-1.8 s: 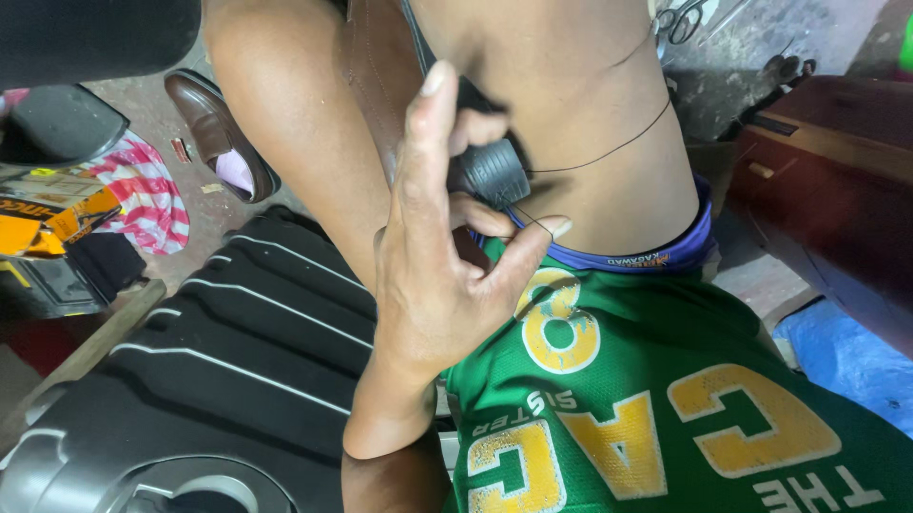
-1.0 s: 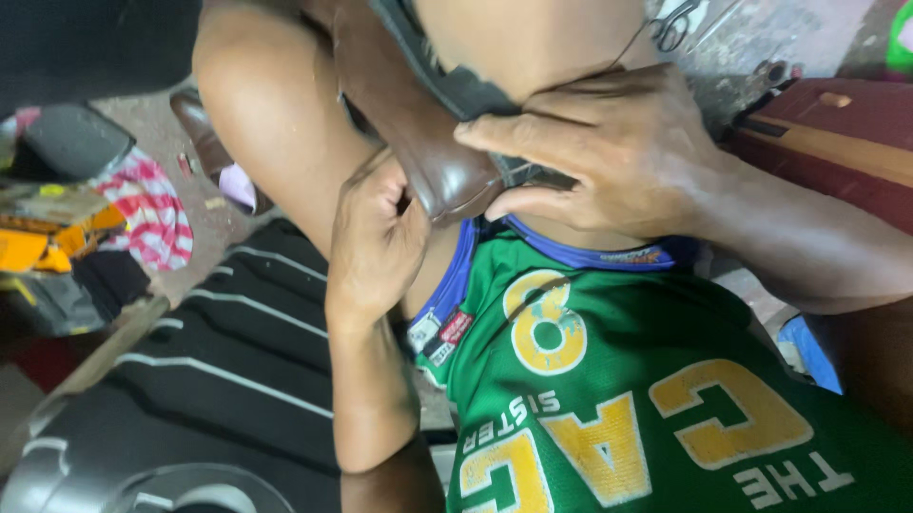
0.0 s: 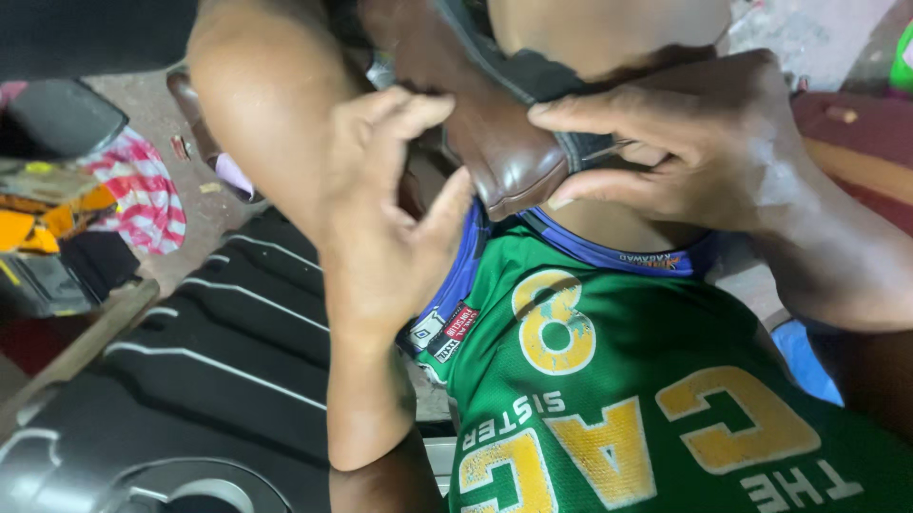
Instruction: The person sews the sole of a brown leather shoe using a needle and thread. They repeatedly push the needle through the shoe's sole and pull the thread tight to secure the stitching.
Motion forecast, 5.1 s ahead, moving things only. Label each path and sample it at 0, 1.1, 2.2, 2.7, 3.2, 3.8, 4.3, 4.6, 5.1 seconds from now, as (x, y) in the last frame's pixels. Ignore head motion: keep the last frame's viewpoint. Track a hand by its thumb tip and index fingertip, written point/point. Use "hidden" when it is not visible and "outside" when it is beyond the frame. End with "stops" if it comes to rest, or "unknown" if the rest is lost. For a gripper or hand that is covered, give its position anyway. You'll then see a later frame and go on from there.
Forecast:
brown leather shoe with black sole: (471, 100) (443, 115) (436, 103) (422, 119) (389, 125) (379, 122) (403, 104) stops
stitching awl with brass-colored handle: (622, 147) (651, 167) (623, 154) (749, 53) (647, 177) (513, 211) (530, 189) (532, 169) (541, 157)
black sewing thread: (599, 154) (601, 157) (650, 24) (608, 169) (576, 137) stops
left hand: (458, 184)/(433, 120) (470, 182)/(468, 192) (464, 183)/(462, 192) (434, 186)/(437, 147) (392, 213)/(397, 168) (404, 209)/(401, 170) (427, 189)/(423, 159) (472, 213)/(438, 141) (493, 201)/(434, 129)
right hand: (565, 203)/(554, 110) (618, 237)/(581, 84) (534, 141)/(562, 151) (855, 29)/(698, 6) (631, 171)/(621, 157) (550, 213)/(505, 200) (585, 208)/(533, 176) (604, 207)/(549, 164) (573, 161)/(562, 140)

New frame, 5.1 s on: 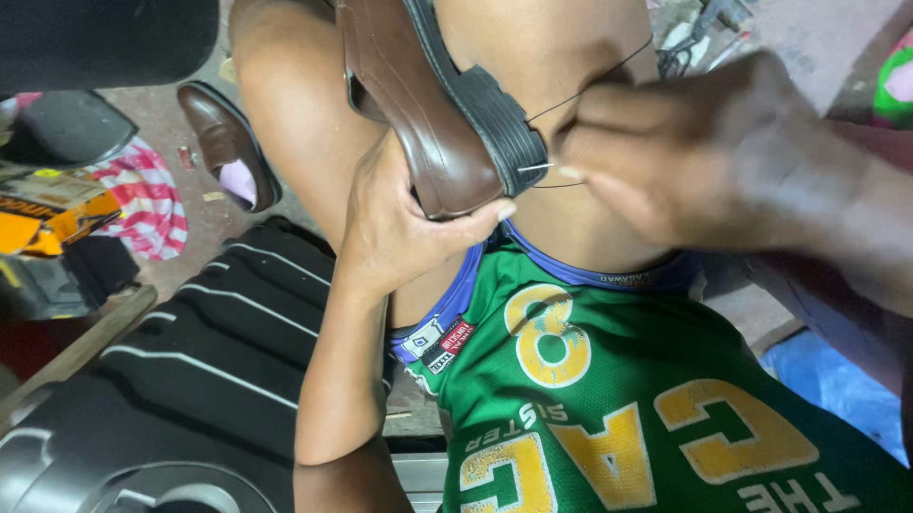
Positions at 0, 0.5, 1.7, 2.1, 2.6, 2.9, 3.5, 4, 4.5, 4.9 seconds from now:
brown leather shoe with black sole: (431, 103) (434, 97) (445, 122) (453, 122) (459, 109) (445, 106) (444, 109) (446, 102) (442, 105) (436, 101)
stitching awl with brass-colored handle: (556, 165) (548, 168) (622, 144) (625, 140) (638, 140) (569, 163) (560, 163) (575, 162) (618, 130) (657, 158)
black sewing thread: (585, 90) (585, 90) (570, 182) (398, 169) (402, 179) (567, 110) (604, 79) (602, 80) (600, 169) (573, 187)
left hand: (510, 203)/(460, 132) (518, 203)/(482, 141) (484, 189)/(487, 169) (343, 174)/(341, 169) (333, 205)/(367, 221) (442, 177)/(457, 168) (476, 194)/(481, 191) (472, 202)/(472, 200) (402, 185)/(397, 168) (567, 215)/(545, 203)
right hand: (586, 171)/(577, 151) (551, 171)/(589, 151) (560, 165)/(597, 142) (568, 169)/(601, 136) (587, 166)/(599, 134) (577, 169)/(581, 151) (582, 170)/(582, 150) (582, 183)/(607, 132) (622, 192)/(681, 125) (630, 210)/(699, 151)

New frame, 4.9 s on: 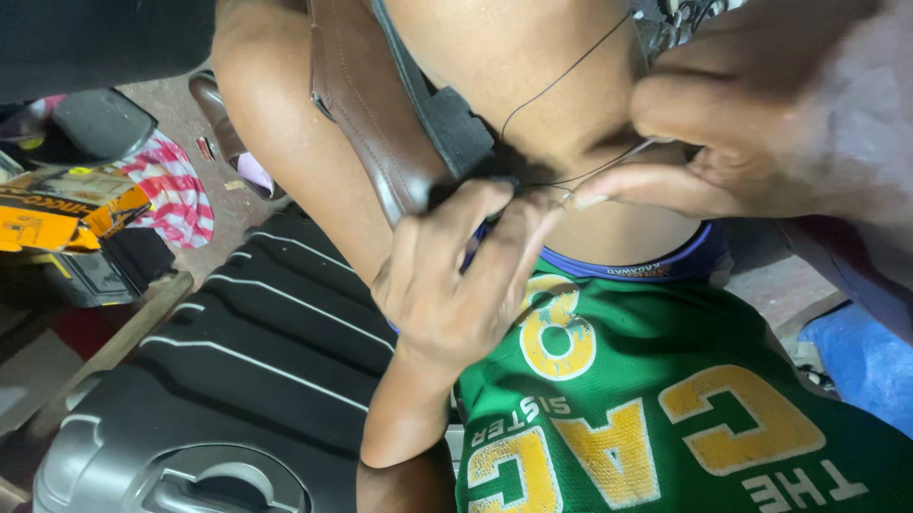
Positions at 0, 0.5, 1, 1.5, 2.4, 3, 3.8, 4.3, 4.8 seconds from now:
brown leather shoe with black sole: (392, 111) (393, 104) (397, 109) (391, 102) (434, 112) (447, 111) (432, 110) (434, 113) (425, 110)
stitching awl with brass-colored handle: (645, 144) (561, 197) (530, 230) (548, 210) (585, 168) (606, 151) (608, 170) (569, 166) (590, 184)
black sewing thread: (549, 185) (479, 214) (481, 235) (594, 173) (600, 57) (410, 184) (611, 47) (628, 45) (627, 52)
left hand: (544, 217)/(515, 210) (389, 225)/(366, 192) (545, 250)/(458, 128) (560, 247)/(393, 113) (441, 197)/(394, 237) (368, 200)/(345, 174) (460, 197)/(445, 199) (454, 192)/(435, 192) (464, 212)/(469, 200)
right hand: (618, 201)/(690, 133) (530, 214)/(510, 156) (531, 249)/(522, 208) (601, 179)/(577, 136) (508, 216)/(506, 136) (521, 203)/(529, 126) (553, 230)/(525, 80) (572, 202)/(583, 159) (528, 203)/(557, 200)

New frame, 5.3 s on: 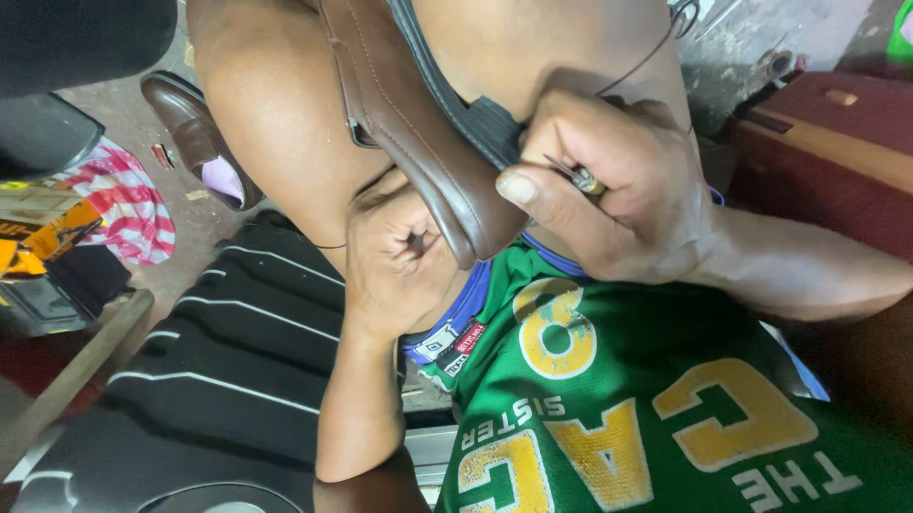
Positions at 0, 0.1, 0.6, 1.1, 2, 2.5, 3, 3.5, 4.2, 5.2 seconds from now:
brown leather shoe with black sole: (421, 121) (424, 123) (407, 136) (406, 131) (398, 138) (397, 143) (394, 135) (410, 148) (422, 146) (419, 127)
stitching awl with brass-colored handle: (585, 180) (587, 173) (622, 109) (529, 201) (519, 190) (531, 190) (504, 197) (591, 167) (616, 163) (544, 187)
black sewing thread: (635, 67) (633, 60) (578, 185) (586, 107) (586, 107) (586, 107) (586, 107) (339, 242) (383, 272) (635, 72)
left hand: (471, 220)/(462, 218) (447, 223)/(460, 198) (455, 226)/(445, 185) (461, 225)/(446, 188) (495, 230)/(447, 180) (500, 240)/(448, 176) (498, 235)/(450, 169) (252, 265)/(266, 263) (304, 274)/(335, 283) (444, 216)/(453, 210)
right hand: (508, 178)/(555, 192) (514, 173)/(552, 187) (677, 131)/(632, 106) (573, 208)/(537, 187) (572, 233)/(544, 187) (561, 197)/(566, 168) (529, 201)/(541, 176) (546, 194)/(566, 165) (563, 194)/(570, 167) (562, 204)/(580, 173)

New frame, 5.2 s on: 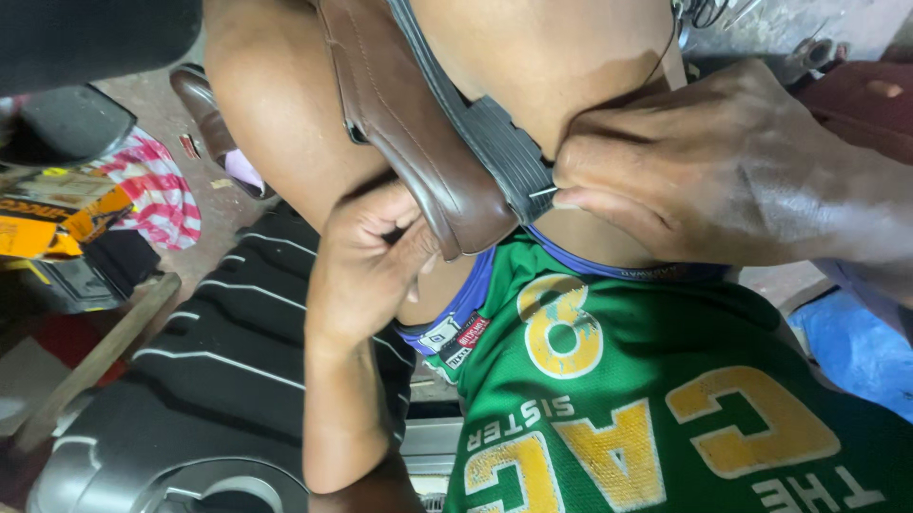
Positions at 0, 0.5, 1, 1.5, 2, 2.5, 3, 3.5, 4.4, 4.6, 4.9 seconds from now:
brown leather shoe with black sole: (428, 128) (425, 142) (415, 141) (420, 136) (399, 142) (399, 142) (399, 142) (399, 135) (425, 138) (428, 143) (432, 143)
stitching awl with brass-colored handle: (553, 190) (548, 197) (522, 199) (575, 177) (644, 157) (575, 185) (717, 219) (676, 205) (609, 182) (567, 192) (590, 193)
black sewing thread: (649, 74) (628, 95) (621, 78) (543, 186) (564, 175) (512, 230) (573, 244) (565, 197) (558, 189) (577, 69) (397, 232)
left hand: (453, 217)/(462, 211) (455, 213)/(461, 216) (452, 221)/(458, 219) (447, 215)/(450, 215) (415, 251)/(381, 239) (473, 233)/(461, 226) (457, 258)/(465, 189) (558, 257)/(418, 170) (411, 213)/(414, 173) (452, 211)/(452, 211) (346, 246)/(329, 295)
right hand: (571, 207)/(590, 176) (572, 208)/(570, 190) (555, 206)/(581, 180) (571, 198)/(600, 143) (622, 214)/(653, 149) (565, 273)/(558, 195) (648, 275)/(640, 245) (505, 242)/(499, 206) (562, 255)/(539, 156) (510, 245)/(502, 162) (523, 235)/(516, 168)

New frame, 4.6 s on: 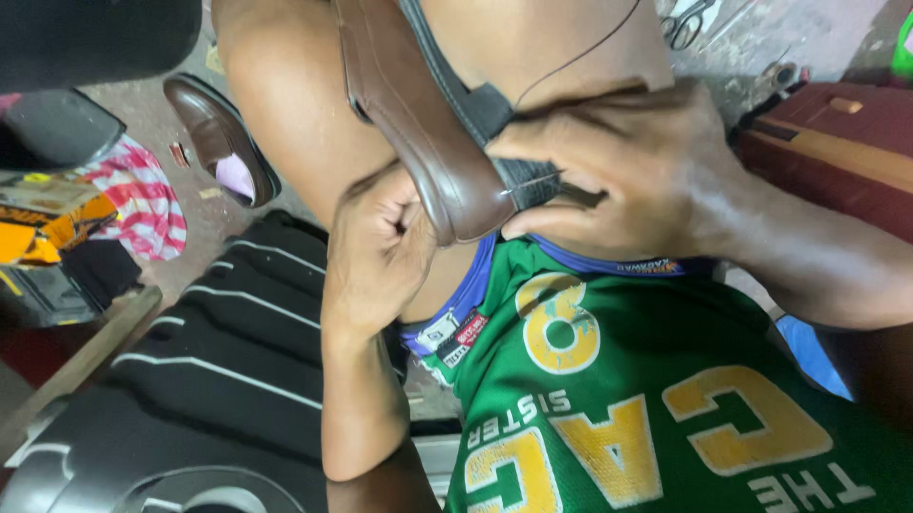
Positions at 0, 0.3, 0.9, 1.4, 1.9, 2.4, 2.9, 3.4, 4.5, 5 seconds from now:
brown leather shoe with black sole: (435, 121) (439, 120) (455, 121) (443, 118) (444, 116) (443, 113) (420, 127) (410, 131) (399, 137) (409, 133)
stitching awl with brass-colored handle: (568, 174) (589, 177) (623, 165) (572, 176) (587, 168) (606, 158) (565, 183) (532, 204) (515, 195) (528, 194)
black sewing thread: (578, 57) (396, 220) (592, 175) (636, 44) (654, 144) (567, 32) (606, 169) (582, 102) stops
left hand: (453, 196)/(453, 196) (344, 233)/(325, 283) (463, 204)/(459, 182) (452, 189)/(431, 211) (462, 207)/(461, 193) (470, 215)/(450, 225) (470, 207)/(460, 193) (464, 210)/(451, 195) (478, 225)/(438, 176) (488, 236)/(445, 185)
right hand: (511, 228)/(506, 142) (523, 220)/(518, 151) (586, 233)/(551, 99) (583, 208)/(583, 153) (688, 119)/(678, 153) (540, 173)/(571, 182) (732, 115)/(706, 103) (572, 203)/(536, 186) (572, 231)/(555, 200) (579, 192)/(556, 185)

